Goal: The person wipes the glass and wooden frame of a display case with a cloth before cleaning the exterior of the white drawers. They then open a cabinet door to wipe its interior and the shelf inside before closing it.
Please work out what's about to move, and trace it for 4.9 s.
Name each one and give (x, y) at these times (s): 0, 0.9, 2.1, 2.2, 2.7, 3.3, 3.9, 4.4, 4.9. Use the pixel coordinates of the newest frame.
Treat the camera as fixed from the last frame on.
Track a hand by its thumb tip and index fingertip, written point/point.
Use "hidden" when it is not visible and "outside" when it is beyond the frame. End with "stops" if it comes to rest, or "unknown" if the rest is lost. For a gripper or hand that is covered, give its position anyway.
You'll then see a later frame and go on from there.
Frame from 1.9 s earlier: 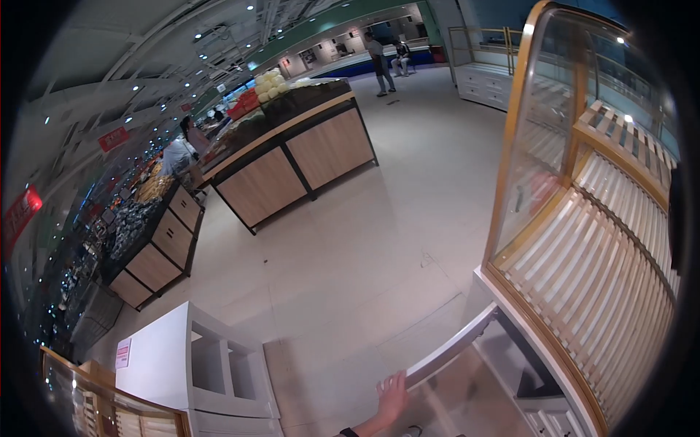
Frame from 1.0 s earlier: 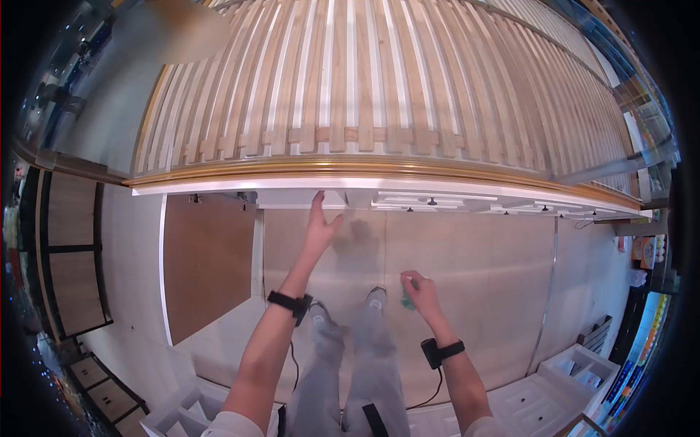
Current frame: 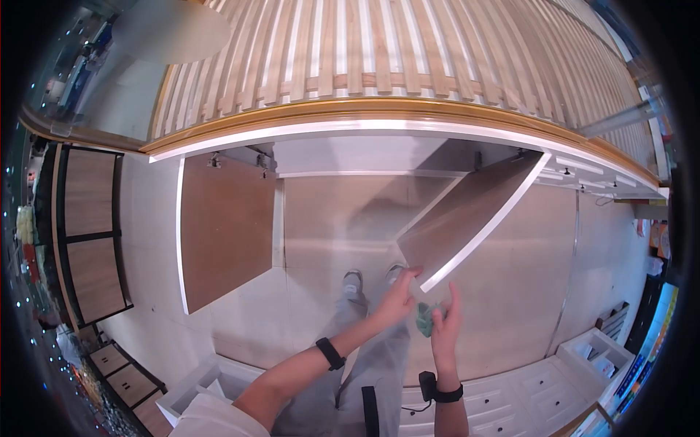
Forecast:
green cloth: (424, 320) (535, 331) (247, 295) (227, 289) (223, 268) (239, 267) (199, 185) (181, 187) (187, 284)
white cabinet door with brown inner face: (468, 219) (517, 230) hidden hidden hidden hidden (404, 223) stops
left hand: (410, 298)/(419, 270) (538, 418)/(578, 405) (239, 304)/(235, 295) (223, 299)/(217, 290) (229, 287)/(222, 276) (219, 284)/(209, 261) (212, 246)/(213, 245) (206, 213)/(209, 214) (220, 299)/(220, 294)
right hand: (428, 308)/(454, 283) (549, 319)/(552, 318) (256, 286)/(243, 275) (234, 284)/(225, 273) (219, 245)/(221, 236) (262, 257)/(266, 253) (200, 173)/(200, 172) (183, 190)/(176, 180) (185, 293)/(175, 286)

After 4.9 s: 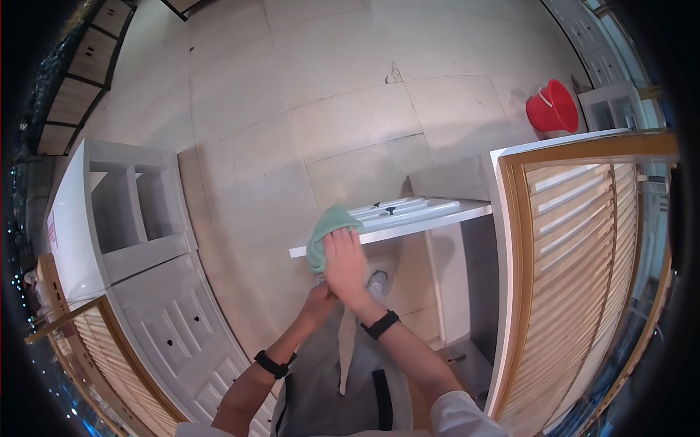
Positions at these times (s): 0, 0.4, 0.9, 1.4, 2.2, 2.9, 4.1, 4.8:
green cloth: (328, 232) (266, 252) (432, 277) (432, 277) (458, 210) (422, 208) (359, 227) (346, 244)
white cabinet door with brown inner face: (394, 222) (394, 222) (394, 222) (394, 222) (366, 205) (378, 189) (357, 167) (360, 161)
left hand: (338, 292)/(340, 285) (294, 301)/(296, 294) (379, 323)/(379, 318) (408, 307)/(415, 301) (295, 262)/(295, 234) (291, 256)/(290, 225) (289, 235)/(294, 213) unknown
right hand: (328, 254)/(328, 231) (274, 279)/(270, 256) (427, 283)/(434, 268) (445, 263)/(441, 250) (438, 201)/(462, 197) (413, 199)/(428, 200) (355, 232)/(355, 218) (320, 243)/(322, 244)

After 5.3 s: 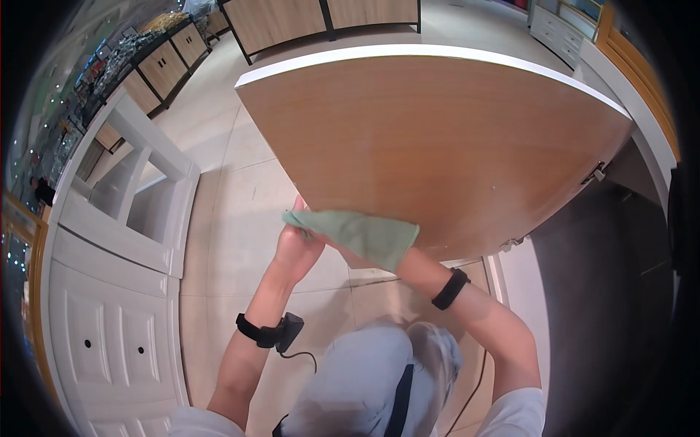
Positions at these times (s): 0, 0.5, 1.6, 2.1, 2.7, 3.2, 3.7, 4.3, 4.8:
green cloth: (361, 235) (379, 266) (539, 268) (578, 321) (529, 246) (518, 294) (508, 431) (507, 411) (546, 373)
white cabinet door with brown inner face: (421, 147) (406, 167) (432, 146) (439, 158) (444, 175) stops
left hand: (304, 204)/(331, 194) (299, 213)/(322, 204) (288, 221)/(313, 195) (295, 215)/(289, 195) (318, 282)/(312, 265) (407, 290)/(411, 282) (463, 337)/(464, 337) (490, 396)/(493, 391) (558, 371)/(549, 367)
right hand: (317, 237)/(295, 216) (363, 251)/(345, 247) (535, 266)/(554, 257) (595, 307)/(595, 295) (522, 245)/(525, 234) (500, 298)/(518, 276) (506, 433)/(513, 431) (517, 411)/(516, 403) (541, 409)/(541, 402)

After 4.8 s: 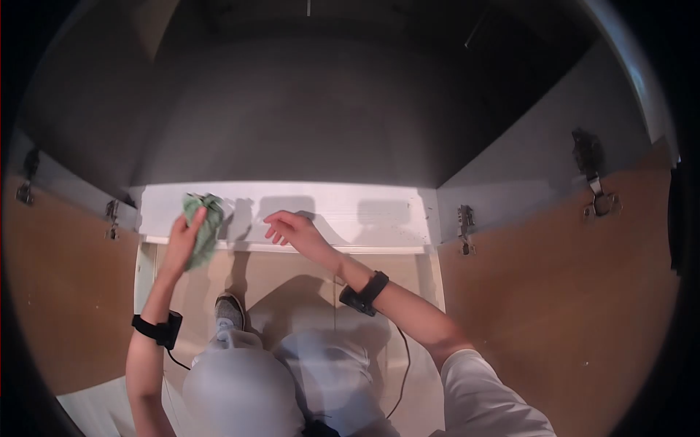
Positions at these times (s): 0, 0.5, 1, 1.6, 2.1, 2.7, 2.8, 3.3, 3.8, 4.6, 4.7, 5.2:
green cloth: (203, 227) (194, 178) (295, 160) (399, 306) (356, 185) (375, 154) (384, 155) (416, 203) (422, 220) (448, 314) (480, 311) (612, 189)
left hand: (202, 209)/(207, 216) (195, 163)/(191, 163) (292, 170)/(295, 155) (387, 289)/(420, 289) (358, 158)/(372, 170) (373, 145)/(383, 133) (381, 146)/(393, 133) (417, 205)/(436, 200) (423, 210)/(436, 203) (449, 319)/(465, 314) (467, 316)/(492, 311) (451, 217)/(460, 217)
right hand: (274, 226)/(266, 224) (354, 249)/(343, 250) (367, 255)/(357, 255) (399, 324)/(389, 325) (391, 318)/(380, 320) (403, 325)/(392, 326) (405, 327)/(394, 328) (406, 338)/(396, 339) (404, 342)/(393, 341) (439, 321)/(454, 298) (474, 323)/(496, 298) (598, 211)/(623, 178)

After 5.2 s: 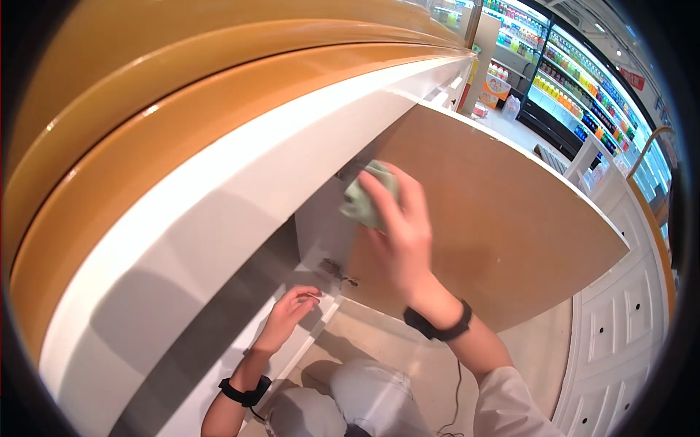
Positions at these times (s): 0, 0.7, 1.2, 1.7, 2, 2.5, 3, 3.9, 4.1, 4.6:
green cloth: (370, 194) (393, 213) (323, 267) (341, 283) (410, 292) (450, 133) (482, 121) (592, 208) (511, 151) (387, 287)
left hand: (311, 302)/(317, 293) (284, 324)/(290, 315) (279, 332)/(285, 326) (280, 331)/(285, 326) (279, 319)/(286, 315) (279, 316)/(285, 311) (291, 320)/(298, 318) (289, 328)/(294, 325) (286, 335)/(292, 332) (287, 352)/(293, 346)
right hand: (376, 216)/(367, 183) (374, 241)/(371, 225) (321, 283)/(318, 270) (345, 303)/(341, 291) (406, 304)/(415, 286) (437, 140)/(460, 85) (490, 142)/(498, 114) (589, 202)/(605, 187) (508, 160)/(514, 132) (385, 308)/(377, 298)

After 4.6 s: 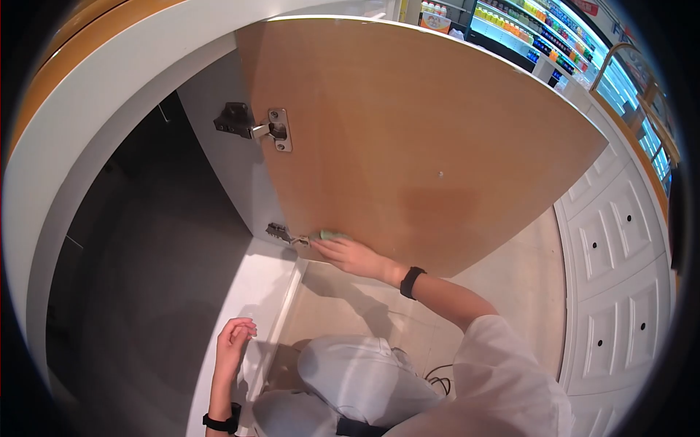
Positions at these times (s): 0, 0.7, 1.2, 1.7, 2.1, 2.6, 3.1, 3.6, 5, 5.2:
green cloth: (331, 237) (445, 191) (479, 213) (543, 198) (439, 267) (364, 214) (329, 258) (303, 322) outside outside
right hand: (335, 260)/(323, 251) (438, 213)/(428, 202) (478, 235)/(472, 223) (535, 214)/(529, 195) (441, 285)/(430, 276) (380, 229)/(362, 217) (340, 276)/(326, 268) (304, 313)/(292, 304) (247, 409)/(243, 413) outside

